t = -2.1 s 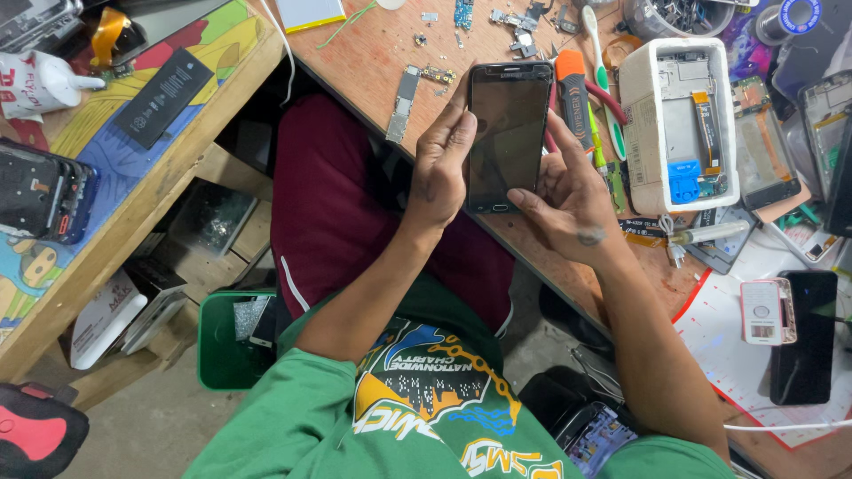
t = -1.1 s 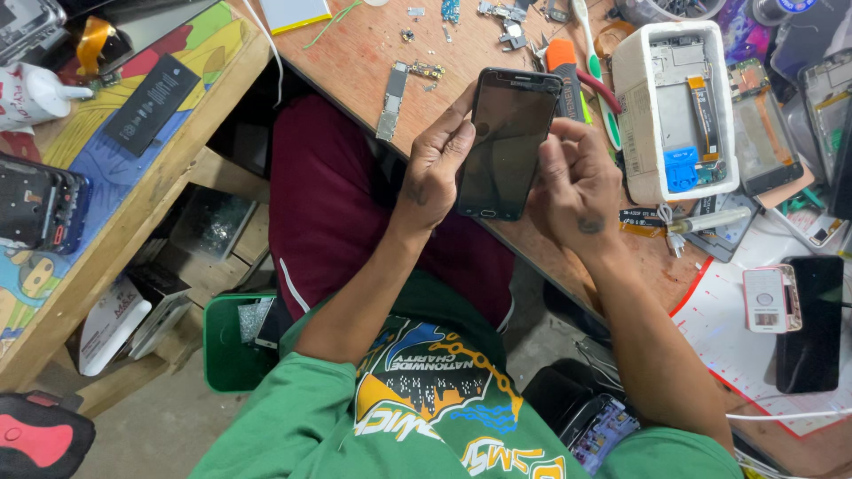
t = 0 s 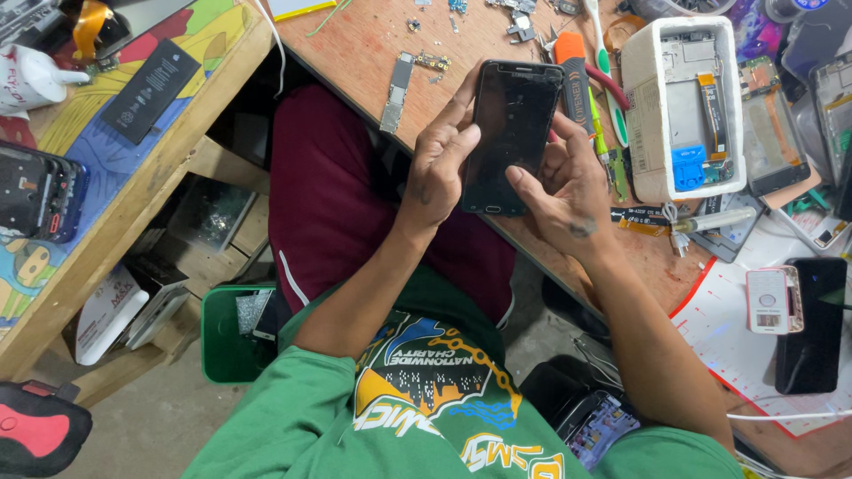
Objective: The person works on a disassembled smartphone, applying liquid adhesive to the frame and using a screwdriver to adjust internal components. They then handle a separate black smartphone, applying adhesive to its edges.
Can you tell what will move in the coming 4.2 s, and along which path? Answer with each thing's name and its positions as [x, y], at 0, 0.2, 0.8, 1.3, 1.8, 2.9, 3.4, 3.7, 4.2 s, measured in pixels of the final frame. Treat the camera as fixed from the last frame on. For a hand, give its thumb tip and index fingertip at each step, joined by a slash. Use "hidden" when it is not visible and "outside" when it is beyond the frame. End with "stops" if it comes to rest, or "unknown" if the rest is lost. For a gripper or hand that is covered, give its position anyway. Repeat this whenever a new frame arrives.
black Samsung smartphone with cracked screen: [510, 137] [510, 141] [513, 142] [510, 144] [500, 140] [513, 151] [496, 160] [480, 157] [473, 179]
left hand: [471, 134]/[482, 65] [482, 164]/[478, 57] [477, 170]/[486, 56] [472, 126]/[482, 63] [461, 119]/[474, 74] [487, 162]/[475, 100] [468, 156]/[460, 111] [454, 154]/[437, 100] [461, 214]/[416, 113]
right hand: [512, 173]/[543, 109] [520, 167]/[547, 110] [510, 167]/[547, 102] [521, 174]/[545, 105] [551, 148]/[560, 113] [503, 234]/[525, 122] [488, 223]/[529, 128] [564, 139]/[589, 98] [573, 143]/[591, 99]

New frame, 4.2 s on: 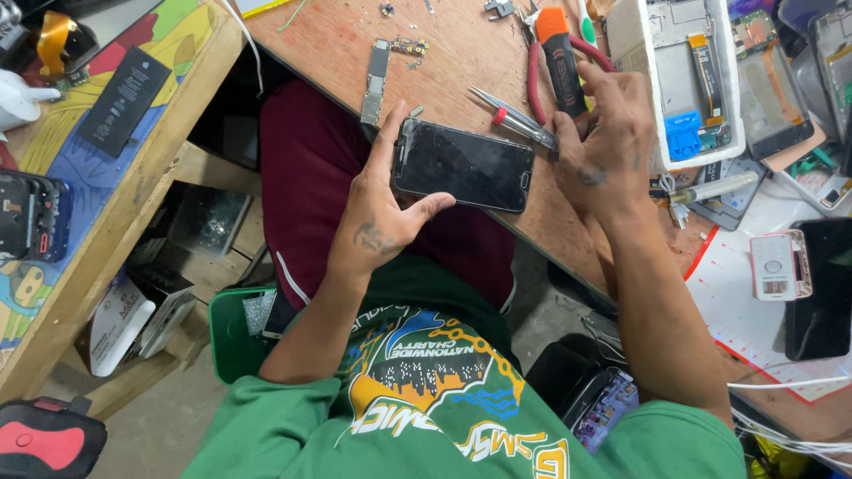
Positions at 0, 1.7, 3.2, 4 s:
black Samsung smartphone with cracked screen: [463, 165] [491, 173] stops
orange and black utility knife: [560, 64] [463, 373] [717, 115] [700, 124]
left hand: [454, 201]/[400, 102] outside [407, 147]/[428, 100] [409, 135]/[442, 92]
right hand: [565, 119]/[581, 71] [480, 418]/[477, 409] [651, 129]/[664, 135] [639, 131]/[652, 139]

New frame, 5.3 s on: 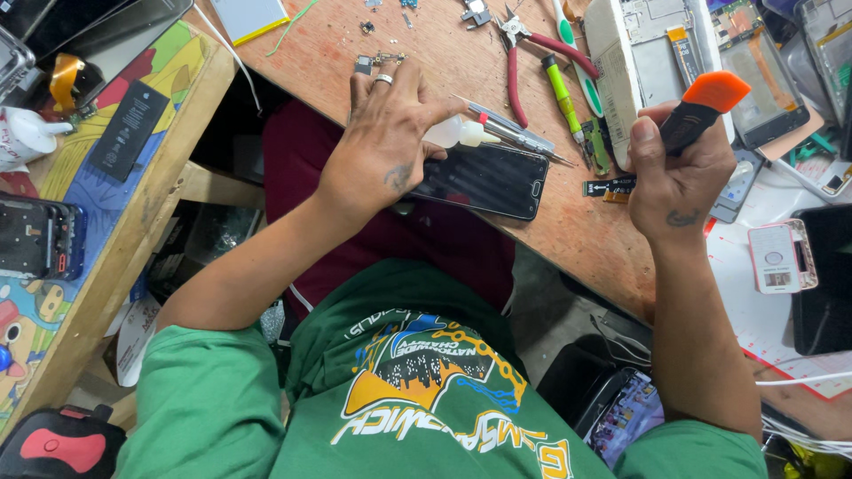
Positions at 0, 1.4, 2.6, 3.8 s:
small translucent squeeze bottle with needle tip: [453, 132] [481, 135] [455, 218] [416, 208]
left hand: [441, 147]/[467, 107] [462, 145]/[490, 109] [458, 243]/[457, 198] [421, 231]/[420, 190]

